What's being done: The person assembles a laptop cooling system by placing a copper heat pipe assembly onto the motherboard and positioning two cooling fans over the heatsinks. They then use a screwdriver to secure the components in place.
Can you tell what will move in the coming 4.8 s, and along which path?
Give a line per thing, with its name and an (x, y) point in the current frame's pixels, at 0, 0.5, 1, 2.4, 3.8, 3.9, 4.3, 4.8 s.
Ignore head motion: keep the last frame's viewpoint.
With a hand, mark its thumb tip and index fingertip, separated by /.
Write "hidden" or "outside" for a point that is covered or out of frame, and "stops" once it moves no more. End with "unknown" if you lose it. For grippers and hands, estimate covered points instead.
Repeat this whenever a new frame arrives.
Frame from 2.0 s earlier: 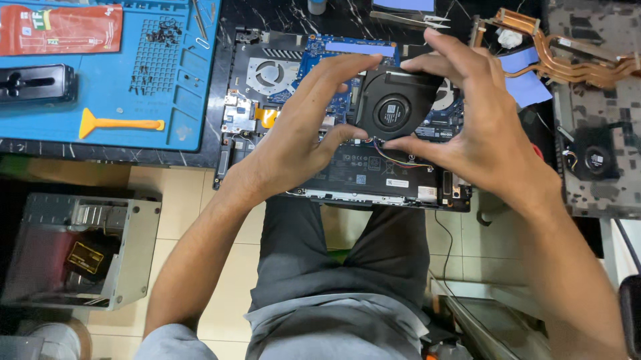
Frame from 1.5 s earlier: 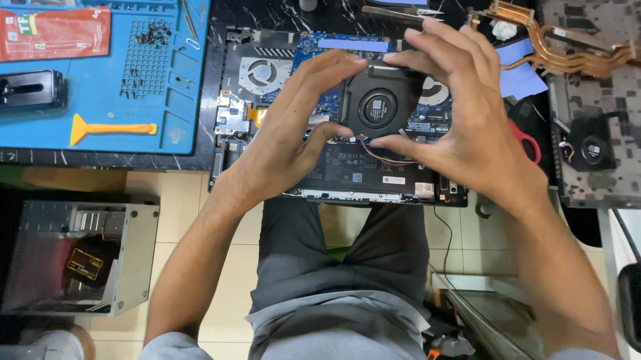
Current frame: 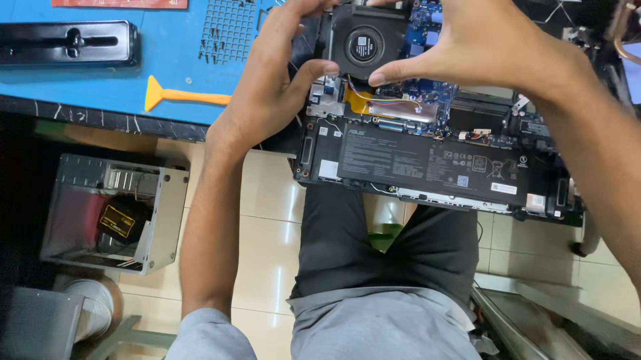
left hand: (336, 58)/(328, 0) (327, 51)/outside (331, 54)/outside (338, 64)/outside (350, 32)/outside (343, 25)/outside (349, 55)/(350, 0) (350, 60)/(350, 3)

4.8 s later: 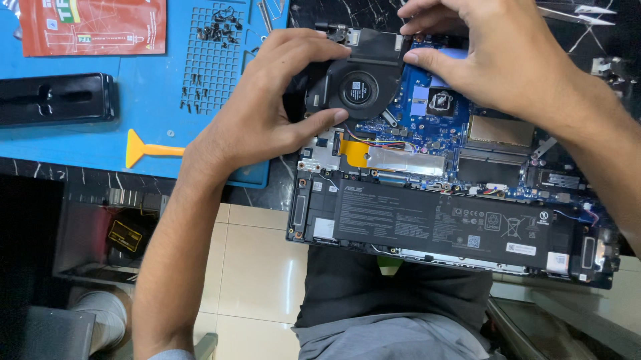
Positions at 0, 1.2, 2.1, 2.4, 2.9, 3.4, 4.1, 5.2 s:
left hand: (346, 114)/(344, 52) (326, 95)/(346, 50) (356, 118)/(362, 43) (358, 115)/(362, 39) (353, 107)/(351, 38) (354, 109)/(350, 48) outside outside
right hand: (410, 58)/(409, 10) (406, 44)/(409, 12) (407, 46)/(412, 12) (408, 46)/(410, 13) (408, 47)/(411, 11) (409, 45)/(413, 11) outside outside

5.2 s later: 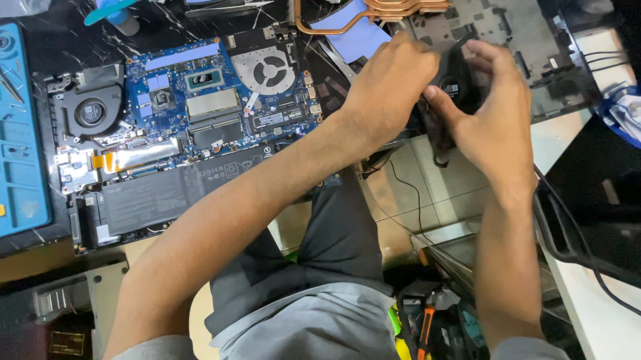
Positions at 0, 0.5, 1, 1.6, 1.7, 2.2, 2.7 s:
black cooling fan: (453, 85) (375, 43) (273, 38) (274, 59) stops
left hand: (391, 92)/(417, 79) (312, 85)/(333, 45) (217, 85)/(197, 45) (233, 104)/(197, 53) (234, 104)/(197, 51) (236, 108)/(203, 51) (235, 108)/(204, 48)
right hand: (428, 91)/(471, 43) (340, 78)/outside (272, 79)/(243, 12) (279, 88)/(231, 21) (281, 89)/(235, 21) (276, 94)/(229, 27) (280, 99)/(234, 33)

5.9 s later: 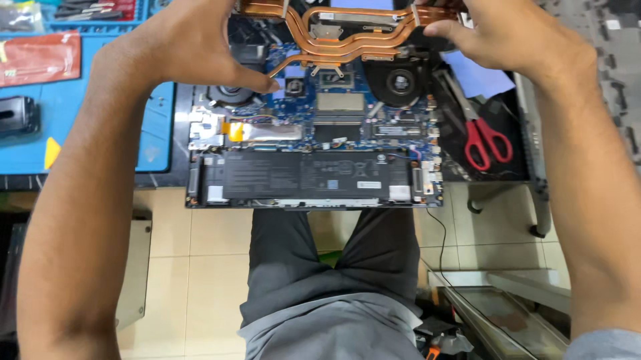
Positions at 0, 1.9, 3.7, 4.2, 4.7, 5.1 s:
copper heat pipe assembly: (346, 44) (316, 47) (308, 5) (312, 18) (318, 22) (316, 27)
left hand: (272, 88)/(268, 6) (247, 77)/(237, 12) (188, 14)/(231, 16) (197, 7)/(243, 17) (223, 35)/(257, 11) (226, 41)/(262, 20)
right hand: (426, 30)/(433, 13) (409, 35)/(410, 14) outside/(436, 7) (444, 4)/(443, 2) (442, 9)/outside (434, 17)/(425, 3)

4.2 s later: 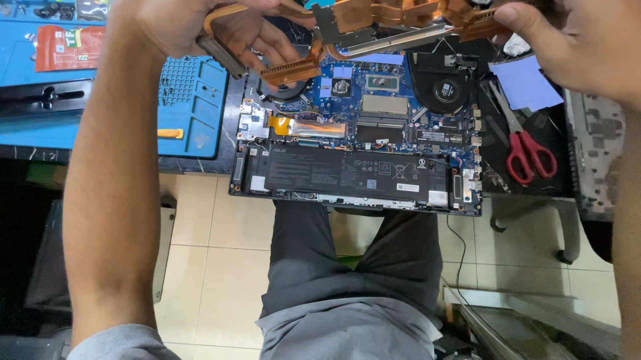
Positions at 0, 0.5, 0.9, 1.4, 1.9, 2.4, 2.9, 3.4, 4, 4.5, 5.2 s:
copper heat pipe assembly: (376, 20) (382, 25) (379, 31) (375, 27) (376, 24) (373, 43) (373, 73) (373, 72) (370, 17) (378, 32) (370, 79)
left hand: (273, 4)/(307, 17) (297, 30)/(323, 11) (294, 37)/(324, 20) (284, 21)/(315, 21) (286, 22)/(313, 10) (294, 68)/(312, 6) (300, 97)/(320, 7) (306, 94)/(311, 3) (279, 5)/(295, 28) unknown
right hand: (502, 14)/(499, 12) (498, 19)/(493, 10) (489, 26)/(481, 13) (481, 23)/(472, 13) (482, 19)/(477, 5) (466, 42)/(460, 22) (449, 67)/(446, 37) (453, 64)/(453, 39) (468, 11)/(457, 13) (468, 19)/(462, 16) (449, 63)/(451, 42)

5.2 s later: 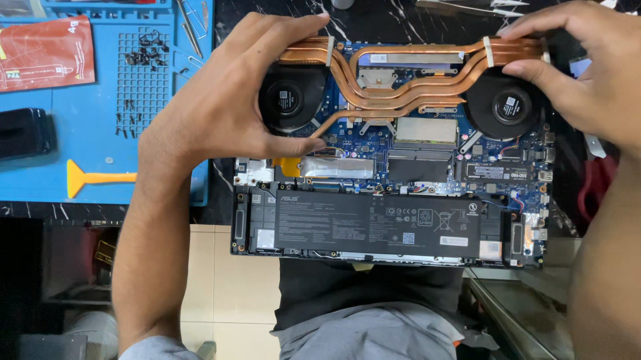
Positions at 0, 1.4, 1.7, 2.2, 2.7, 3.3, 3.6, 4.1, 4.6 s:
copper heat pipe assembly: (403, 94) (400, 90) (399, 92) (401, 80) (398, 90) (398, 96) stops
left hand: (329, 145)/(323, 19) (317, 125)/(322, 19) (315, 127)/(323, 21) unknown
right hand: (508, 59)/(514, 29) (502, 61)/(510, 32) (501, 64)/(508, 35) (522, 48)/(559, 17) (505, 64)/(510, 35) (503, 65)/(505, 37) stops

